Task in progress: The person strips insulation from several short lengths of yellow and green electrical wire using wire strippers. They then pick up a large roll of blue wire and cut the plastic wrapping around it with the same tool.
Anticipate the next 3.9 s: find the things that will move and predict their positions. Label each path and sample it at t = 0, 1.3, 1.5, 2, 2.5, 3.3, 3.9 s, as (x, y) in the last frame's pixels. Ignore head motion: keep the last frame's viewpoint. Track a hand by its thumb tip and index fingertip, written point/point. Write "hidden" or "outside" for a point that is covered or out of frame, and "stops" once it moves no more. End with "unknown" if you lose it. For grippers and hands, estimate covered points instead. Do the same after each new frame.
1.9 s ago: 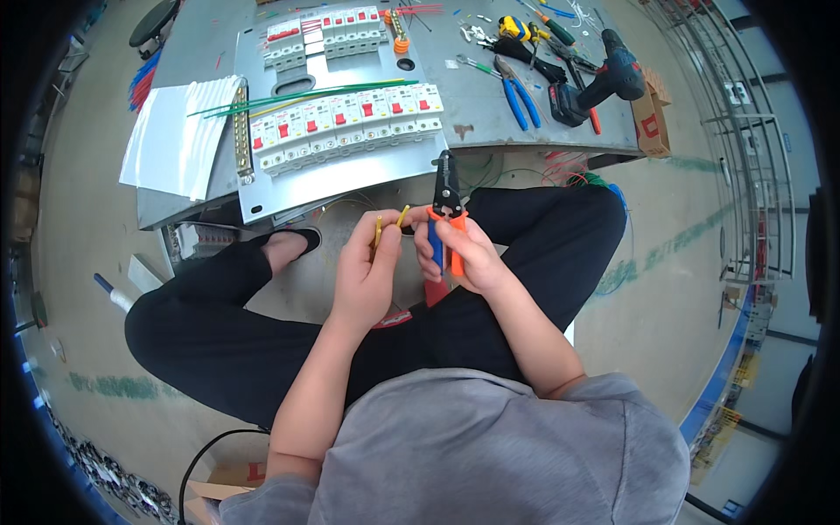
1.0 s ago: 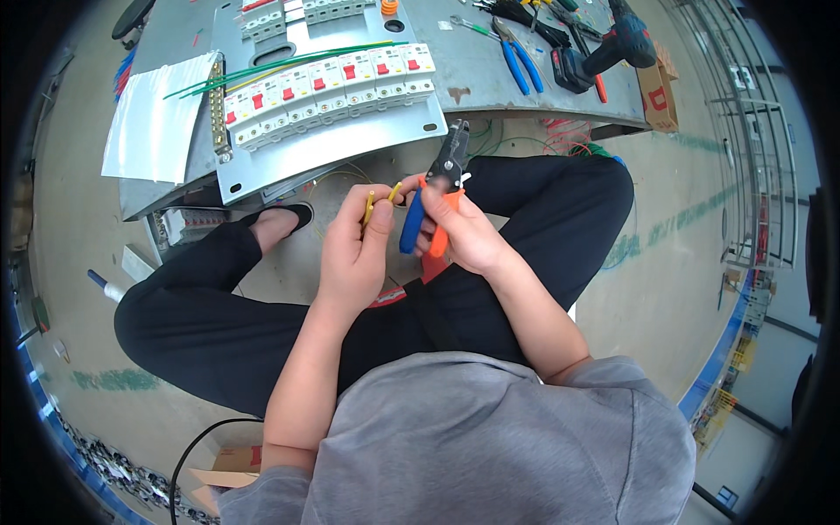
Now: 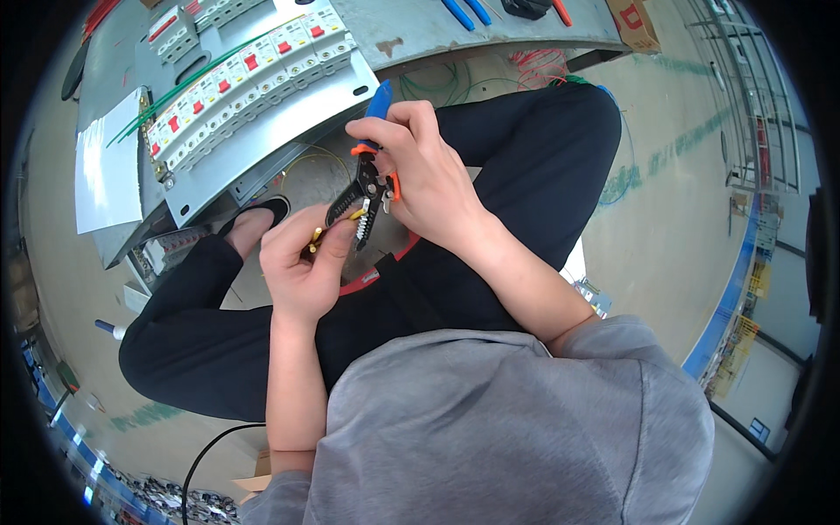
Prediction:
wire stripper with blue and orange handles: (371, 167) (370, 173) (372, 171) (378, 168) (375, 162) (396, 142) (392, 146)
bunch of short yellow wires: (323, 236) (316, 235) (316, 229) (320, 219) (320, 191) (321, 168) (322, 199)
left hand: (354, 220)/(348, 208) (347, 219)/(346, 211) (346, 215)/(345, 205) (345, 209)/(348, 199) (338, 179)/(343, 180) (314, 174)/(340, 173) (331, 201)/(338, 202)
right hand: (375, 164)/(355, 129) (374, 172)/(347, 138) (379, 166)/(355, 139) (356, 155)/(374, 133) (363, 169)/(364, 152) (377, 180)/(355, 151) (362, 151)/(346, 147)

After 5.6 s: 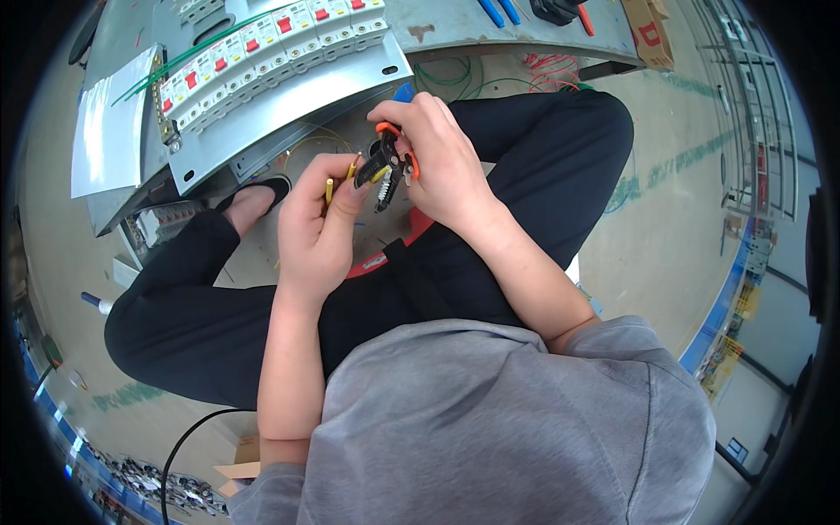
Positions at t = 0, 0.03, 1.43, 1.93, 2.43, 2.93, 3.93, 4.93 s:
wire stripper with blue and orange handles: (391, 148) (391, 149) (457, 98) (399, 142) (395, 143) (394, 137) stops
bunch of short yellow wires: (335, 188) (334, 188) (324, 153) (326, 144) (332, 157) (332, 187) (330, 191) (335, 180)
left hand: (359, 178)/(363, 170) (359, 178)/(363, 169) (334, 144)/(335, 146) (305, 141)/(335, 166) (350, 151)/(349, 154) (368, 173)/(360, 172) (360, 178)/(371, 175) (355, 164)/(358, 161)
right hand: (399, 150)/(378, 120) (399, 150)/(378, 120) (440, 76)/(424, 94) (382, 167)/(356, 150) (368, 159)/(359, 134) (400, 143)/(382, 99) (398, 153)/(373, 113) (397, 145)/(374, 118)

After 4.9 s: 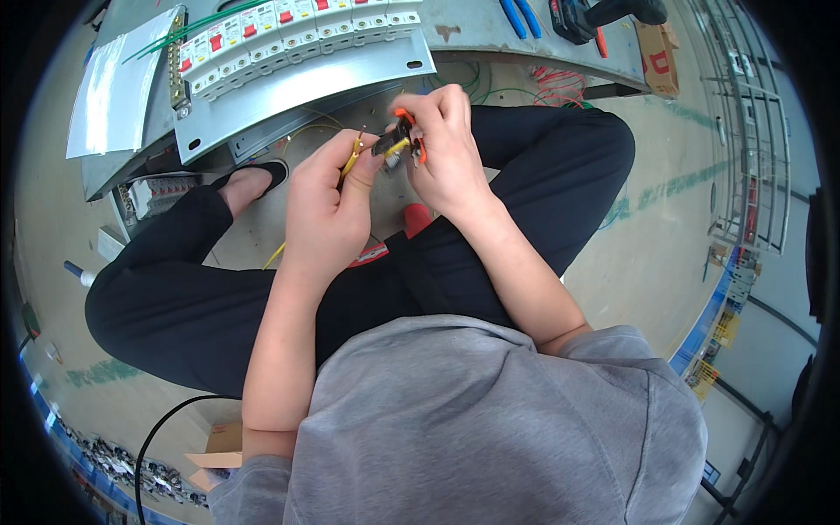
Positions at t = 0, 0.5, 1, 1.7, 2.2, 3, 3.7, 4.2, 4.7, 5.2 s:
wire stripper with blue and orange handles: (404, 131) (408, 136) (418, 133) (450, 111) (476, 112) (468, 117) (455, 121) (448, 119) (448, 119) (440, 119)
bunch of short yellow wires: (348, 165) (346, 156) (282, 195) (273, 225) outside outside stops
bunch of short green wires: (203, 22) (203, 22) (203, 22) (203, 22) (203, 22) (203, 22) outside outside outside outside
left hand: (374, 151)/(376, 149) (371, 142)/(373, 145) (365, 130)/(363, 123) (449, 162)/(408, 193) outside (283, 14)/outside (276, 17)/outside (281, 16)/outside (282, 7)/(279, 0) outside
right hand: (411, 139)/(394, 109) (390, 121)/(409, 118) (392, 115)/(391, 122) (425, 102)/(418, 109) (454, 100)/(446, 104) (443, 111)/(439, 111) (430, 114)/(427, 115) (423, 116)/(417, 116) (424, 112)/(419, 114) (415, 115)/(410, 117)

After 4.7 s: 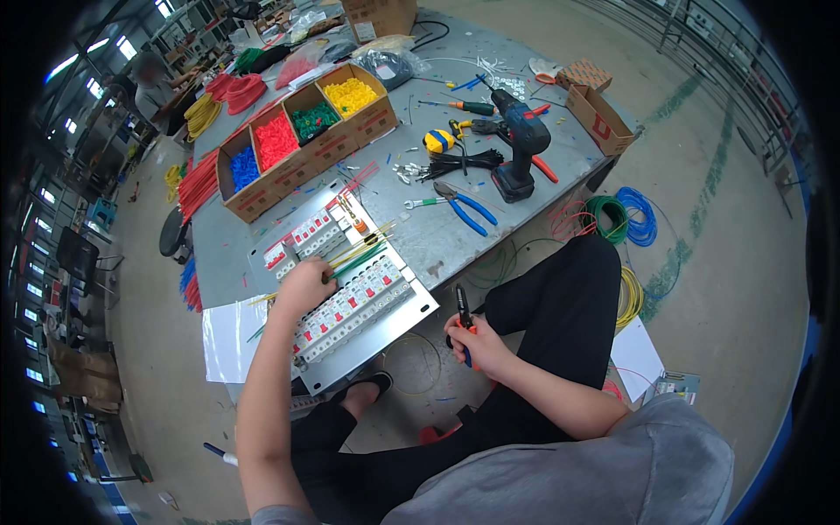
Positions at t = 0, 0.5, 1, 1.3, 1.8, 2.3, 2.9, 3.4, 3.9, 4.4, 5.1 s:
wire stripper with blue and orange handles: (466, 324) (461, 326) (490, 315) (458, 356) (444, 365) (450, 383) (433, 401) (439, 380) (447, 376) (447, 376) (443, 391)
bunch of short green wires: (336, 272) (312, 249) (398, 386) (406, 417) (405, 425) (407, 441) (371, 460) (371, 460) (364, 419) (393, 379) (414, 400)
single short yellow wire: hidden hidden (413, 384) (418, 415) (426, 411) (426, 430) (380, 455) (390, 439) (381, 415) (423, 381) (432, 415)
left hand: (333, 284)/(329, 278) (310, 260)/(307, 254) (402, 393)/(396, 398) (413, 420)/(404, 427) (427, 422)/(410, 422) (419, 446)/(403, 444) (413, 414)/(400, 429) (416, 415)/(414, 413) (406, 383)/(404, 380) (419, 394)/(418, 385) (424, 422)/(421, 408)
right hand: (448, 328)/(446, 329) (444, 332)/(443, 333) (482, 305)/(465, 319) (438, 360)/(429, 369) (454, 362)/(426, 380) (432, 410)/(432, 407) (425, 420)/(430, 415) (420, 386)/(424, 395) (439, 360)/(427, 382) (451, 386)/(419, 360) (449, 381)/(426, 367)

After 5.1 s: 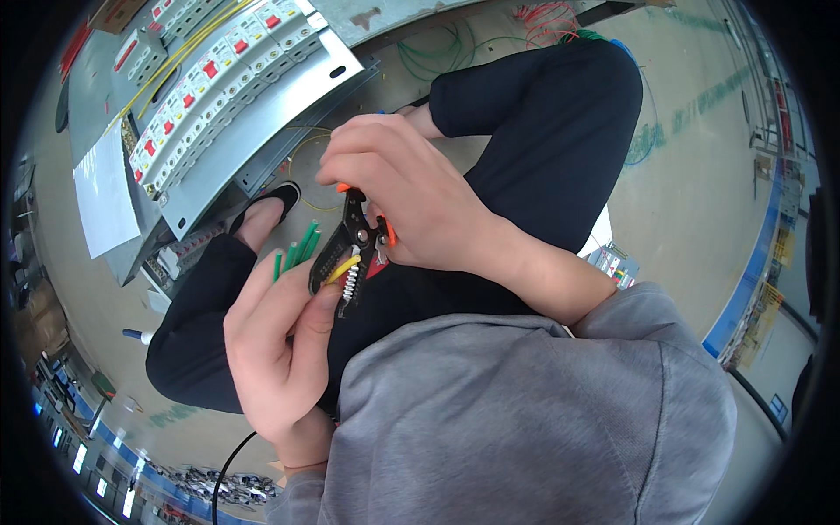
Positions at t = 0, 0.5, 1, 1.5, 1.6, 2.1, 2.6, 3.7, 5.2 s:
wire stripper with blue and orange handles: (361, 220) (364, 224) (366, 223) (370, 220) (373, 220) (397, 194) (356, 187) (374, 165) outside
bunch of short green wires: (301, 249) (306, 245) (312, 243) (321, 235) (325, 235) (337, 209) (281, 171) (295, 169) (128, 312)
single short yellow wire: (340, 272) (348, 268) (354, 264) (366, 255) (370, 255) (389, 217) (317, 170) (333, 172) (312, 0)
left hand: (326, 287)/(320, 259) (333, 283)/(326, 253) (337, 287)/(331, 264) (340, 283)/(345, 251) (345, 285)/(352, 247) (359, 254)/(365, 229) (300, 209)/(302, 182) (310, 205)/(306, 181) (147, 320)/(152, 308)
right hand: (372, 200)/(329, 173) (360, 205)/(331, 175) (369, 205)/(327, 178) (360, 202)/(335, 176) (356, 201)/(340, 179) (340, 185)/(379, 158) (322, 202)/(329, 185) (347, 165)/(340, 161) outside

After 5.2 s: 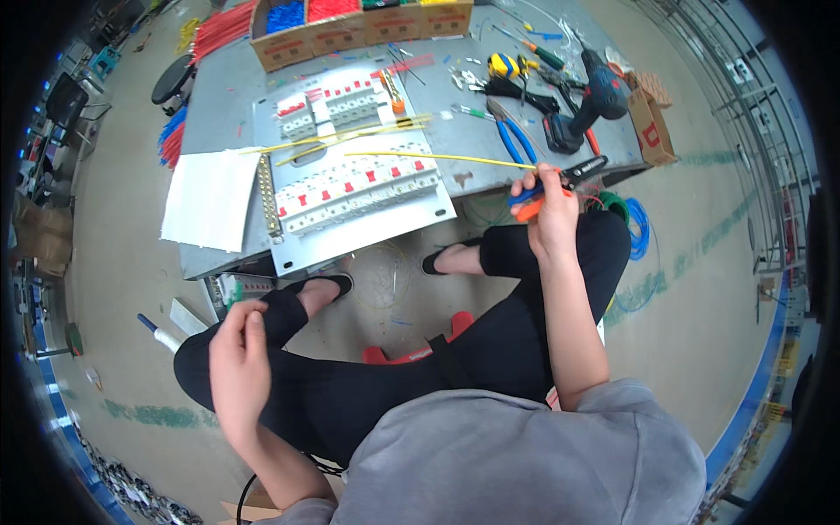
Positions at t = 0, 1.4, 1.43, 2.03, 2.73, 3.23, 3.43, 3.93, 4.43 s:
wire stripper with blue and orange handles: (558, 186) (434, 298) (437, 297) (419, 327) (415, 339) (417, 342) (416, 341) (430, 325) (415, 318)
bunch of short green wires: (238, 295) (396, 333) (394, 332) (387, 381) (382, 389) (381, 396) (380, 395) (390, 369) (392, 325)
left hand: (256, 310)/(259, 305) (409, 331)/(396, 331) (407, 329)/(394, 331) (408, 371)/(409, 358) (408, 379)/(404, 369) (407, 388)/(404, 378) (406, 387)/(403, 376) (407, 361)/(412, 349) (398, 322)/(396, 316)
right hand: (542, 163)/(532, 168) (411, 302)/(403, 313) (415, 295)/(405, 308) (416, 330)/(403, 302) (409, 333)/(407, 305) (401, 338)/(406, 310) (398, 336)/(405, 309) (399, 324)/(426, 303) (389, 325)/(400, 321)

